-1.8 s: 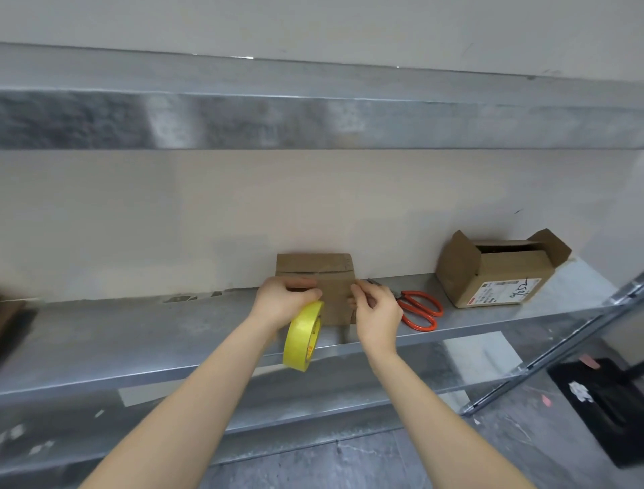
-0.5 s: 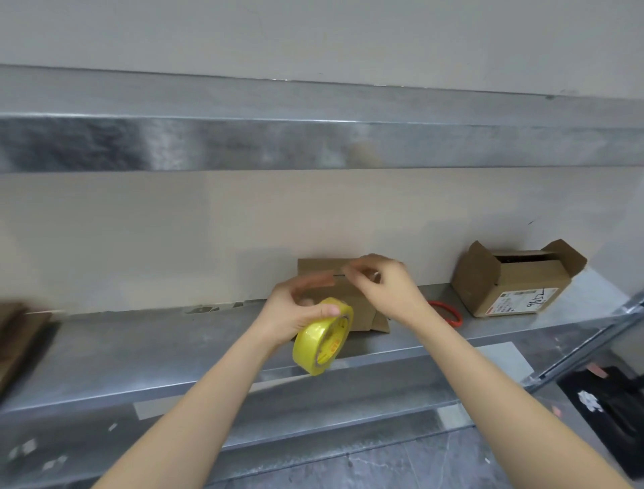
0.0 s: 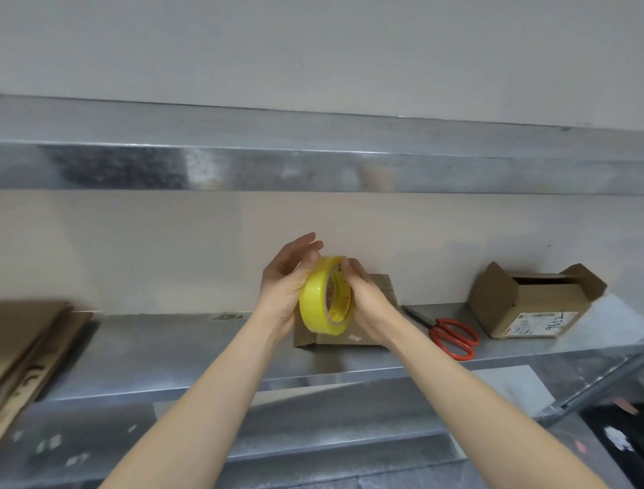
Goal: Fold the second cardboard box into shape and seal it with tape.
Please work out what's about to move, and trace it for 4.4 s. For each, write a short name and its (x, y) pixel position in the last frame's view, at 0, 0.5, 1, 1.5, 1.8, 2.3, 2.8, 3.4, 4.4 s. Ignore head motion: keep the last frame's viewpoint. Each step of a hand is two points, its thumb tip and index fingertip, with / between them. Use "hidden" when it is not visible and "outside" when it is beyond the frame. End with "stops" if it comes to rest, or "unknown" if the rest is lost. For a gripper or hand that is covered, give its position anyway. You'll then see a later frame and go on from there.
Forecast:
yellow tape roll: (327, 296) (366, 273) (372, 270) (364, 276) (366, 282) (367, 282) (373, 287) (376, 285) (348, 261)
left hand: (317, 254)/(317, 238) (349, 231)/(358, 233) (348, 241)/(354, 238) (346, 247)/(351, 242) (344, 255)/(347, 254) (344, 257)/(345, 258) (349, 261)/(352, 259) (344, 250)/(345, 256) (332, 237)/(340, 237)
right hand: (340, 258)/(327, 265) (356, 234)/(357, 248) (364, 234)/(364, 245) (362, 239)/(361, 248) (363, 245)/(361, 253) (362, 243)/(361, 253) (364, 249)/(364, 258) (368, 248)/(371, 264) (334, 258)/(342, 260)

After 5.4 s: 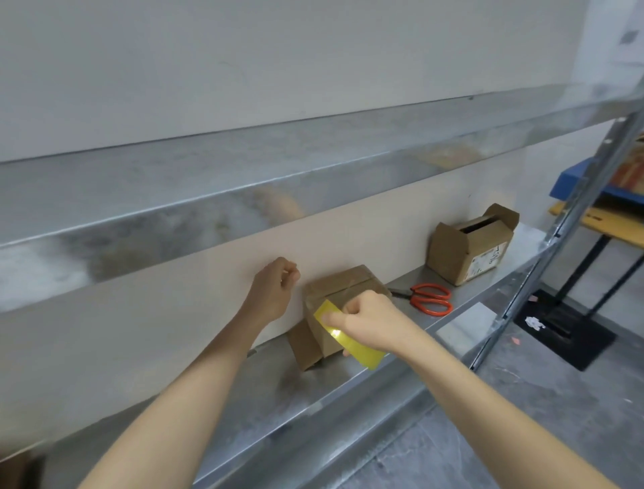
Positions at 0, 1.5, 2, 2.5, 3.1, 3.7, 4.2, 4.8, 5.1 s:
yellow tape roll: (348, 335) (353, 346) (355, 350) (353, 352) (358, 356) (363, 360) stops
left hand: (293, 272)/(293, 271) (290, 278)/(294, 283) (288, 285)/(290, 290) (294, 280)/(293, 286) (295, 287)/(295, 293) (301, 292)/(301, 300) (304, 292)/(304, 297) (316, 296)/(316, 298) (314, 295)/(313, 302)
right hand: (321, 315)/(356, 324) (332, 334)/(353, 346) (323, 320)/(347, 357) (321, 321)/(343, 354) (327, 326)/(348, 356) (331, 333)/(356, 358) stops

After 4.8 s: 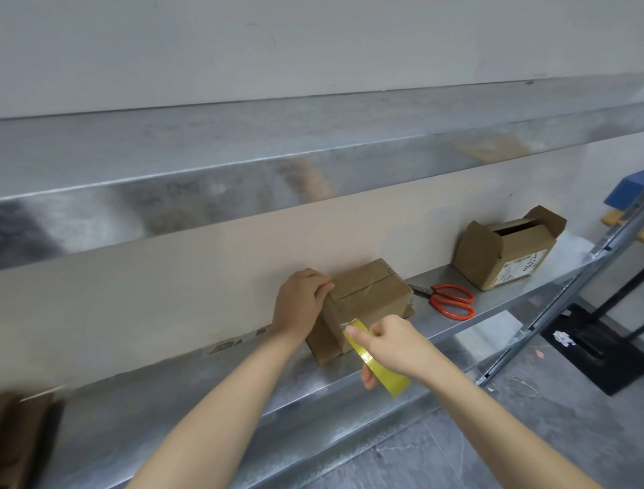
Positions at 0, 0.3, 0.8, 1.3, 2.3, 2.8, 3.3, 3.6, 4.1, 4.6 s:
left hand: (330, 283)/(331, 285) (329, 282)/(327, 288) (312, 281)/(327, 277) (319, 283)/(326, 284) (326, 286)/(322, 286) (345, 294)/(340, 292) (338, 321)/(325, 306) (351, 309)/(344, 309) (342, 313)/(354, 312) (336, 324)/(353, 316)
right hand: (345, 325)/(364, 352) (343, 320)/(362, 348) (347, 322)/(365, 347) (349, 321)/(367, 351) (347, 323)/(366, 352) (355, 320)/(373, 354) (354, 323)/(372, 352) (358, 322)/(374, 353) stops

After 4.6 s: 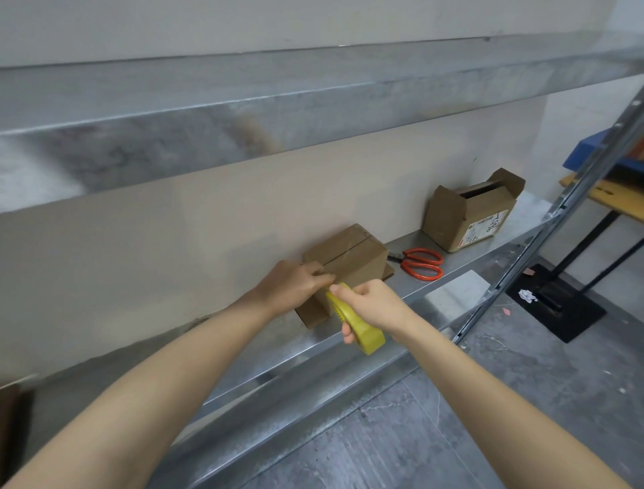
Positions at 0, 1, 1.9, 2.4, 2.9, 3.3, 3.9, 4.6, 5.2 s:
yellow tape roll: (356, 319) (371, 326) (371, 328) (370, 328) (370, 327) (368, 327) (369, 327) (357, 351) (279, 323)
red-handled scissors: (417, 263) (417, 263) (417, 263) (410, 268) (422, 238) (408, 271) (386, 267) (405, 279) (425, 227)
left hand: (310, 291)/(326, 283) (337, 284)/(321, 277) (355, 286)/(329, 276) (361, 290)/(327, 274) (362, 289)/(329, 273) (361, 289)/(327, 274) (361, 288)/(327, 272) (360, 306)/(320, 264) (293, 288)/(265, 284)
right hand: (331, 288)/(343, 310) (333, 300)/(353, 320) (396, 268)/(396, 270) (417, 271)/(427, 265) (418, 240)/(424, 248) (398, 284)/(411, 278) (366, 283)/(390, 272) (384, 299)/(395, 284) (402, 237)/(401, 230)

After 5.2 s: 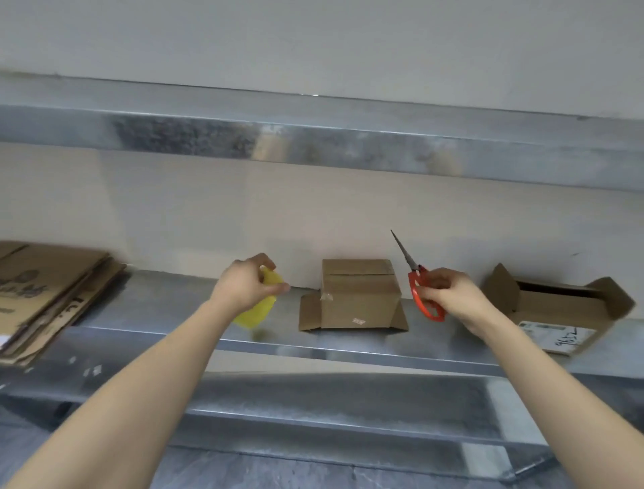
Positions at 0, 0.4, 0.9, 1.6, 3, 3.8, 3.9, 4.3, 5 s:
yellow tape roll: (258, 300) (250, 317) (253, 323) (250, 318) stops
red-handled scissors: (421, 283) (437, 326) (438, 332) (445, 349) (445, 349) (445, 349) (445, 349) (445, 349) (448, 343)
left hand: (289, 283)/(272, 271) (290, 306)/(278, 289) (292, 294)/(286, 279) (331, 297)/(330, 283) (327, 299)/(332, 300) (341, 277)/(323, 261) (339, 268)/(325, 267) (338, 308)/(301, 262) (343, 315)/(330, 291)
right hand: (413, 290)/(417, 283) (439, 326)/(448, 330) (439, 334)/(455, 333) (399, 276)/(396, 271) (332, 297)/(336, 297) (371, 284)/(393, 258) (371, 289)/(396, 259) (385, 305)/(401, 278) (432, 346)/(436, 320)

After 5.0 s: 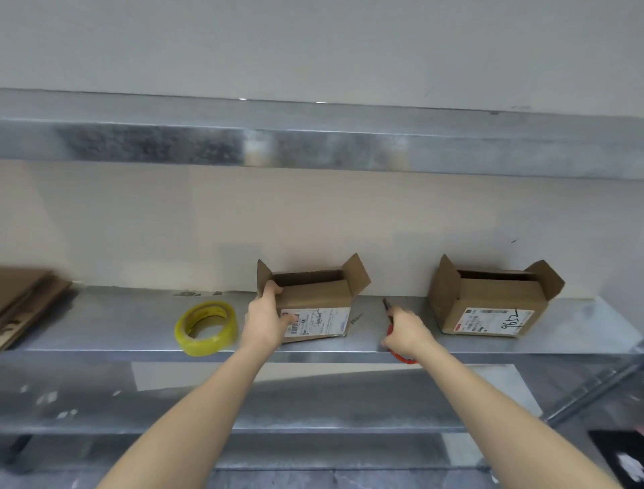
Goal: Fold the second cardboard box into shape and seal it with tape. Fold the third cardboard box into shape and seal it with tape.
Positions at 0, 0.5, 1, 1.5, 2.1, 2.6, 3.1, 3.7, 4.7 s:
yellow tape roll: (206, 329) (206, 329) (206, 329) (206, 329) (206, 329) (213, 328) (278, 324) (339, 315) (322, 320)
small brown cardboard box: (313, 305) (316, 304) (349, 301) (406, 302) (443, 302) stops
red-handled scissors: (395, 336) (396, 333) (432, 287) (429, 268) (358, 251) (312, 316) (344, 321) (415, 325) hidden
left hand: (294, 317)/(280, 294) (301, 317)/(285, 293) (335, 313)/(321, 288) (395, 323)/(391, 282) (317, 287)/(339, 263) (240, 338)/(213, 300) (298, 335)/(277, 303) (361, 325)/(341, 297) (199, 275)/(192, 260)
right hand: (385, 340)/(389, 314) (387, 363)/(403, 324) (420, 317)/(431, 301) (415, 296)/(428, 277) (355, 277)/(367, 262) (316, 342)/(327, 332) (336, 343)/(353, 329) (403, 343)/(422, 332) (242, 290)/(262, 271)

